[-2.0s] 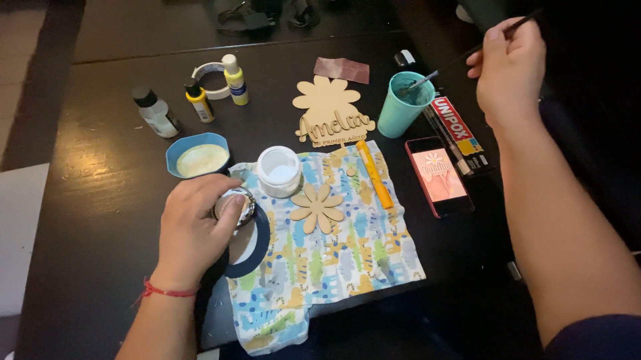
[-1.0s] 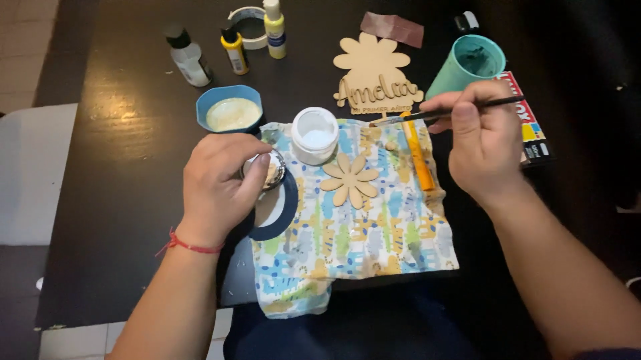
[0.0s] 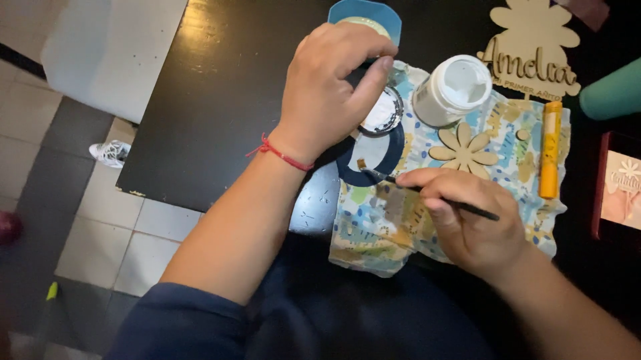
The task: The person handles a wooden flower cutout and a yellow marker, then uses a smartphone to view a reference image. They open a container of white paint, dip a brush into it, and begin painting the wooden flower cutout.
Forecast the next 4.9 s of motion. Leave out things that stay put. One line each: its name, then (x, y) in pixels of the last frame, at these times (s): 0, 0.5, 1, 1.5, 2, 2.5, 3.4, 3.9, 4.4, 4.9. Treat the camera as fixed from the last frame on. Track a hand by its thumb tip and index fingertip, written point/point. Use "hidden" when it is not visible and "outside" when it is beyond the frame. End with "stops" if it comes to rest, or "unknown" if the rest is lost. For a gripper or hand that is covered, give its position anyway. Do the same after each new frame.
black-handled paintbrush: (429, 191) (455, 148) (425, 172) (432, 171) (436, 242) (430, 201) (423, 190) (493, 207) (527, 280) (584, 250)
left hand: (384, 57)/(391, 61) (381, 58)/(390, 63) (400, 90)/(393, 98) (352, 204)/(362, 173) (349, 235)/(361, 181) (350, 240)/(363, 180) (348, 242)/(363, 179) (340, 281)/(364, 139) (262, 226)/(374, 112) (423, 275)/(447, 211)
right hand: (436, 200)/(423, 190) (432, 151)/(424, 145) (392, 182)/(392, 174) (400, 181)/(401, 176) (403, 239)/(387, 232) (393, 207)/(385, 196) (379, 198)/(375, 194) (477, 206)/(462, 199) (460, 261)/(451, 253) (586, 242)/(541, 229)

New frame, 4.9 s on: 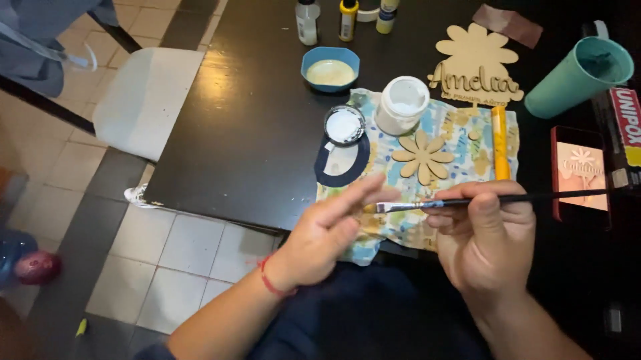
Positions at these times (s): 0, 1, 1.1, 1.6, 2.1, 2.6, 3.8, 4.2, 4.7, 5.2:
black-handled paintbrush: (488, 200) (485, 214) (488, 220) (496, 236) (475, 239) (483, 243) (487, 239) (485, 246) (493, 297) (530, 256)
left hand: (353, 221)/(379, 181) (382, 214)/(387, 221) (383, 214)/(387, 223) (394, 232)/(392, 241) (406, 246)/(403, 228) (399, 244)/(401, 234) (395, 228)/(402, 233) (363, 245)/(415, 184) (352, 239)/(395, 180) (418, 246)/(434, 225)
right hand: (482, 191)/(461, 192) (478, 208)/(463, 209) (475, 212)/(462, 212) (450, 237)/(442, 232) (457, 225)/(447, 245) (459, 238)/(447, 238) (443, 233)/(428, 232) (430, 230)/(417, 233) (418, 251)/(420, 244) (431, 240)/(426, 239)

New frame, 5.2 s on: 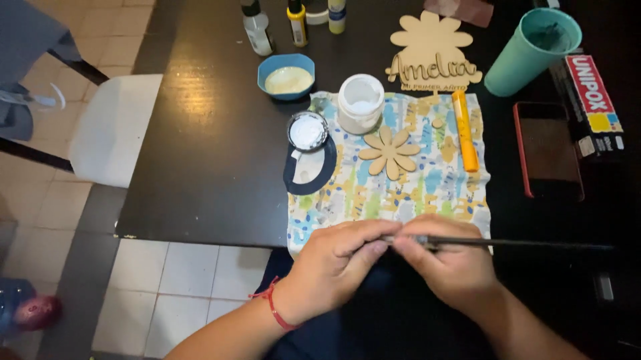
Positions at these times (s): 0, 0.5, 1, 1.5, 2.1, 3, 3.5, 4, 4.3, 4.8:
black-handled paintbrush: (491, 242) (519, 157) (476, 76) (436, 114) (413, 117) (419, 116) (423, 104) (466, 70) (476, 66) (484, 113)
white paint jar: (361, 103) (361, 103) (361, 104) (369, 115) (370, 115) (372, 113) (372, 114) (369, 108) (358, 94) (357, 94)
left hand: (383, 247)/(397, 224) (394, 142)/(409, 105) (367, 130)/(356, 79) (368, 135)/(366, 83) (376, 134)/(371, 85) (377, 133)/(373, 85) (374, 136)/(373, 85) (371, 136)/(364, 81) (367, 123)/(348, 72) (369, 116)/(354, 120)
right hand: (398, 238)/(395, 238) (495, 164)/(497, 154) (453, 79)/(453, 70) (401, 110)/(408, 99) (392, 104)/(396, 98) (391, 105)/(400, 94) (396, 103)/(399, 96) (462, 66)/(461, 68) (488, 59)/(493, 55) (471, 112)/(480, 101)

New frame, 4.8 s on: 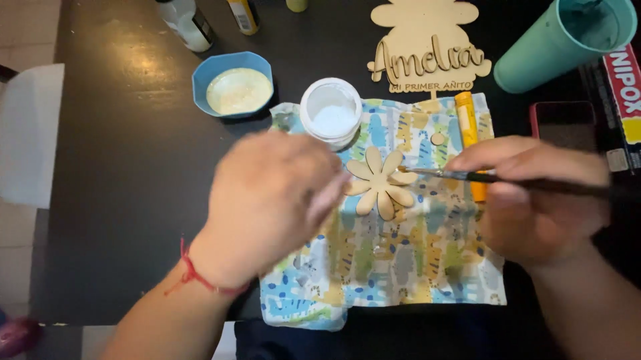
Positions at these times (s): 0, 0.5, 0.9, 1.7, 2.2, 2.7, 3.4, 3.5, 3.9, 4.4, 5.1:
black-handled paintbrush: (521, 182) (490, 171) (468, 177) (477, 161) (474, 153) (465, 139) stops
left hand: (351, 176)/(330, 175) (362, 217)/(356, 203) (365, 221)/(348, 207) (362, 222)/(347, 213) (364, 224)/(347, 213) (358, 217)/(344, 216) stops
right hand: (500, 179)/(513, 160) (435, 168)/(438, 159) (417, 172)/(419, 165) (434, 165)/(440, 154) (417, 162)/(420, 154) (417, 149)/(423, 140) (414, 151)/(417, 145) (423, 148)/(425, 143) (418, 149)/(421, 141) (421, 148)/(422, 141) (432, 147)/(437, 139)

